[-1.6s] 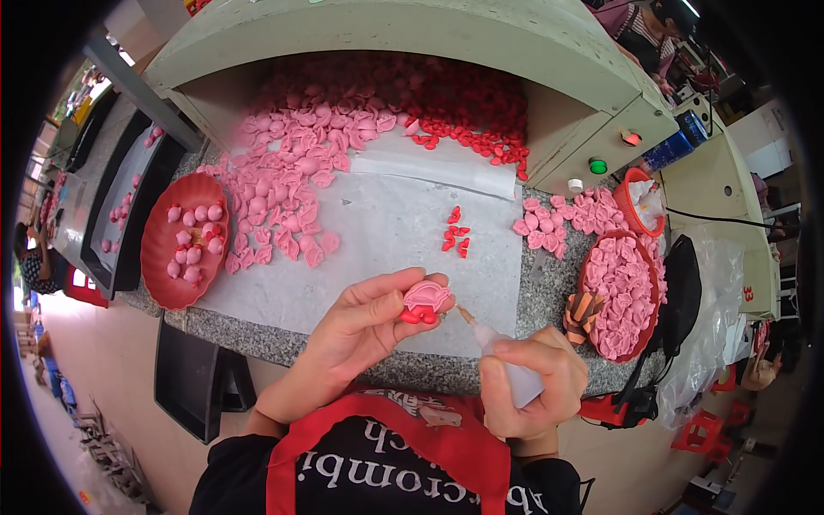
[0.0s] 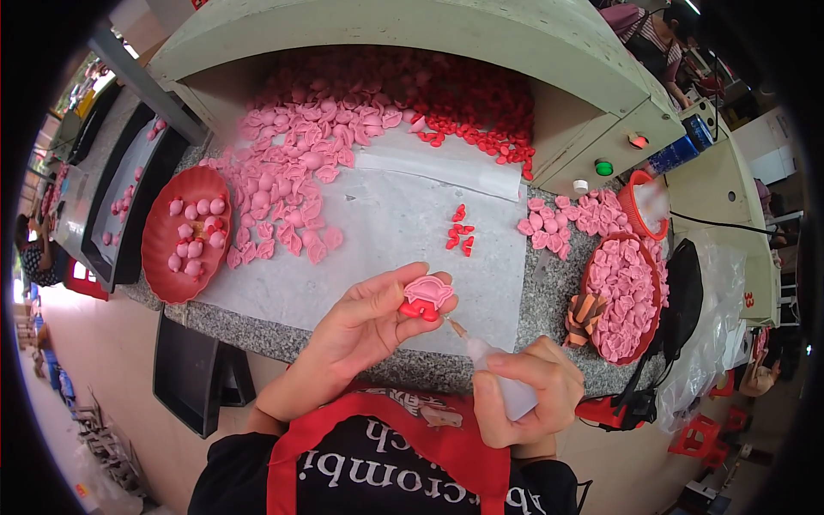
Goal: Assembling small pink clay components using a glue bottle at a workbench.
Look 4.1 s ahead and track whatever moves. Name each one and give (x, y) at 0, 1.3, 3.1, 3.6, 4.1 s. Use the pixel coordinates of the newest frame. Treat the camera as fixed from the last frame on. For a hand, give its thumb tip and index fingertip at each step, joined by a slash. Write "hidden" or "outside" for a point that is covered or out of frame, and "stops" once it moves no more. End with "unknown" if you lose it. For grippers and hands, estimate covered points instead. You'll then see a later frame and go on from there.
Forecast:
pink toy body half with red feet: hidden (417, 279) (433, 245) (411, 287) (435, 280)
translucent glue bottle: (503, 379) (527, 292) hidden (513, 289) (493, 338)
pink rounded half shell: hidden hidden (493, 275) (500, 276) (458, 298)
right hand: (484, 366)/(502, 358) (524, 295)/(526, 283) (484, 281)/(497, 277) (501, 279)/(514, 278) (463, 314)/(476, 283)

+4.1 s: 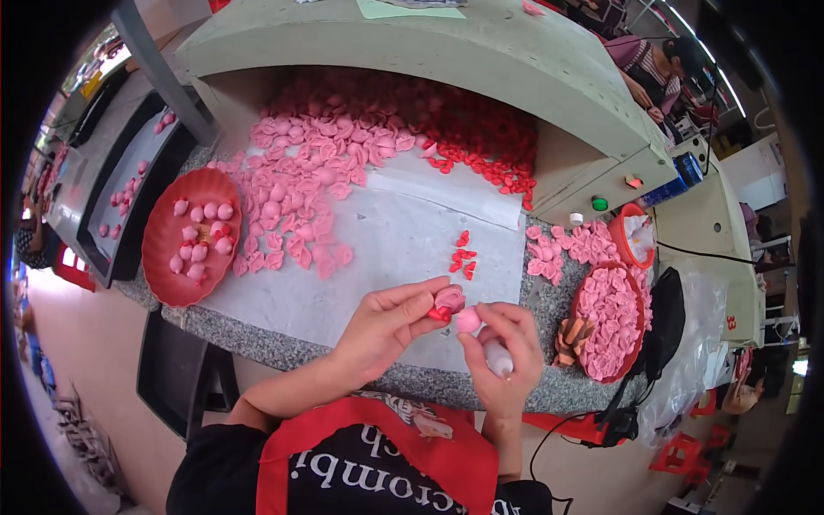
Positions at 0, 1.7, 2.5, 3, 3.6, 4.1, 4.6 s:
pink toy body half with red feet: (447, 303) (457, 336) (452, 325) (445, 327) (439, 325) (440, 325) (452, 327)
translucent glue bottle: (497, 357) (491, 384) (488, 379) (489, 365) (491, 355) (504, 355) (501, 350)
pink rounded half shell: (467, 319) (467, 336) (451, 332) (445, 333) (436, 330) (440, 330) (452, 332)
left hand: (423, 297)/(443, 281) (456, 357)/(473, 313) (433, 341)/(448, 308) (430, 340)/(447, 305) (428, 344)/(442, 309) (434, 342)/(447, 309) (444, 343)/(460, 312)
right hand: (470, 334)/(485, 307) (465, 349)/(478, 337) (449, 344)/(469, 330) (448, 339)/(469, 313) (441, 344)/(467, 323) stops

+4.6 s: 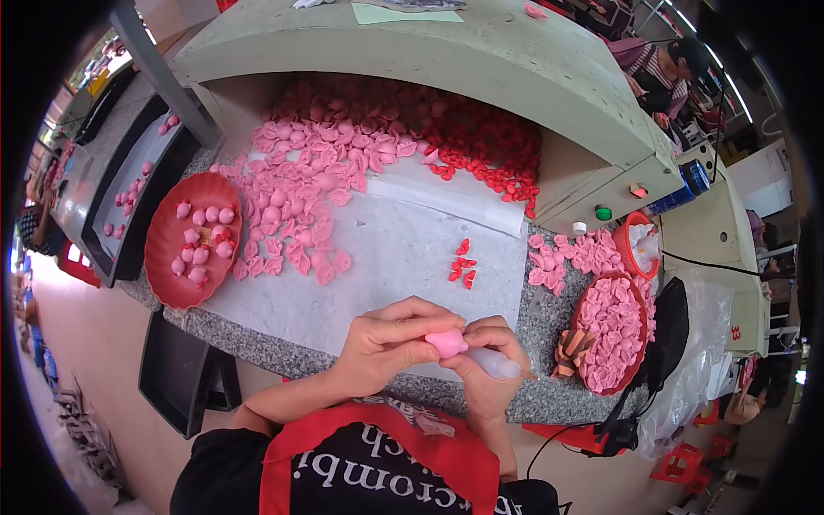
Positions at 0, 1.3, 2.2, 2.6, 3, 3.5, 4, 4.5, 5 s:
pink toy body half with red feet: (445, 339) (428, 321) (439, 323) (434, 329) (434, 310) (427, 315) (418, 324) (423, 331) (424, 336)
translucent glue bottle: (496, 363) (471, 357) (488, 339) (480, 358) (480, 344) (482, 358) stops
pink rounded half shell: (445, 344) (435, 327) (443, 317) (431, 322) (433, 323) (435, 323) (427, 329) (430, 335) (433, 338)
left hand: (437, 355)/(453, 324) (432, 340)/(422, 288) (435, 344)/(445, 305) (434, 346)/(441, 309) (434, 323)/(439, 293) (420, 330)/(442, 300) (414, 343)/(429, 314) (428, 357)/(434, 318) (435, 352)/(436, 323)
right hand: (437, 357)/(464, 340) (430, 340)/(447, 314) (459, 328)/(460, 301) (441, 339)/(448, 315) (439, 328)/(449, 302) (445, 332)/(458, 326) (438, 340)/(449, 328) (439, 339)/(451, 329) (432, 344)/(444, 335)

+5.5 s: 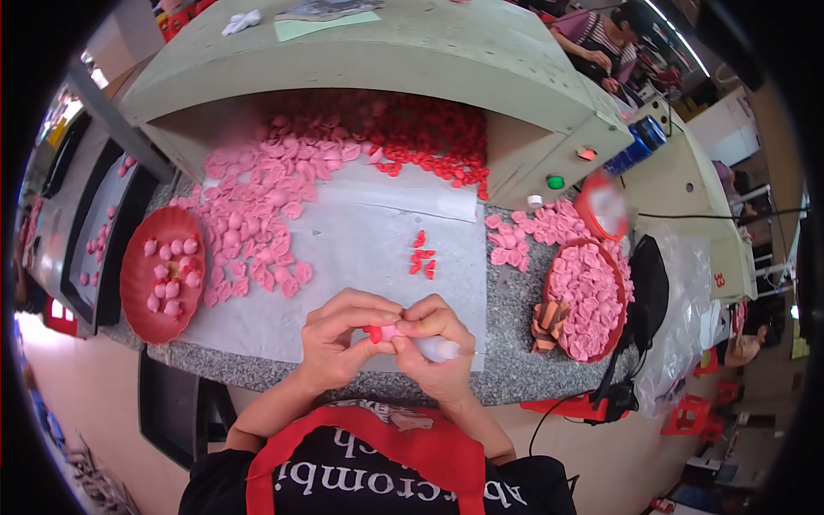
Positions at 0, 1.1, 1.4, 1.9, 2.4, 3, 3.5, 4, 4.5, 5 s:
pink toy body half with red feet: (382, 332) (413, 335) (417, 342) (416, 342) (418, 339) (415, 344) (413, 344) (419, 340) (414, 348) (422, 342)
translucent glue bottle: (438, 348) (482, 356) (500, 350) (476, 366) (473, 358) (469, 344) (461, 341) (470, 342) (460, 336) (478, 339)
pink rounded half shell: (391, 333) (419, 340) (427, 342) (428, 343) (427, 341) (422, 353) (416, 354) (412, 344) stops
orange and brown striped cloth: (550, 324) (434, 325) (455, 320) (474, 307) stops
left hand: (396, 346)/(390, 318) (427, 345)/(429, 322) (423, 352)/(425, 331) (420, 349)/(426, 332) (422, 350)/(426, 329) (411, 362)/(433, 322) (403, 352)/(422, 323) (401, 333)/(419, 318) (403, 350)/(420, 322) (417, 360)/(420, 319)
right hand: (393, 336)/(403, 330) (448, 344)/(452, 333) (468, 328)/(475, 317) (435, 354)/(436, 333) (432, 345)/(440, 340) (433, 352)/(422, 324) (428, 353)/(420, 330) (434, 347)/(429, 326) (426, 345)/(427, 332) (439, 345)/(435, 309)

